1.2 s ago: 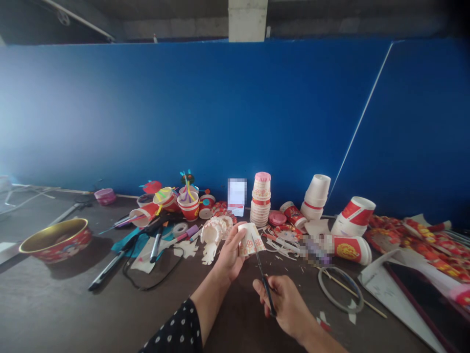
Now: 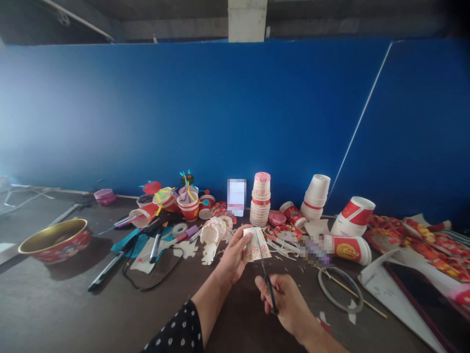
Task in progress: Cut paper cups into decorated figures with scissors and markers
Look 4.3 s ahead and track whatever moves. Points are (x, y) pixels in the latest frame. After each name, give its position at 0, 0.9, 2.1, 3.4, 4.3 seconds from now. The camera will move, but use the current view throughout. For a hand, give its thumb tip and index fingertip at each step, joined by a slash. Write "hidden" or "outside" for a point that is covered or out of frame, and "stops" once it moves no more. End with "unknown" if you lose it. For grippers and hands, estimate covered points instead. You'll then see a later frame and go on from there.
left hand: (251, 234)/(251, 228) (250, 234)/(250, 227) (243, 228)/(242, 222) (246, 230)/(246, 224) (245, 229)/(245, 224)
right hand: (253, 281)/(264, 305) (254, 277)/(268, 302) (251, 285)/(266, 315) (252, 283)/(265, 310) (252, 284)/(267, 307)

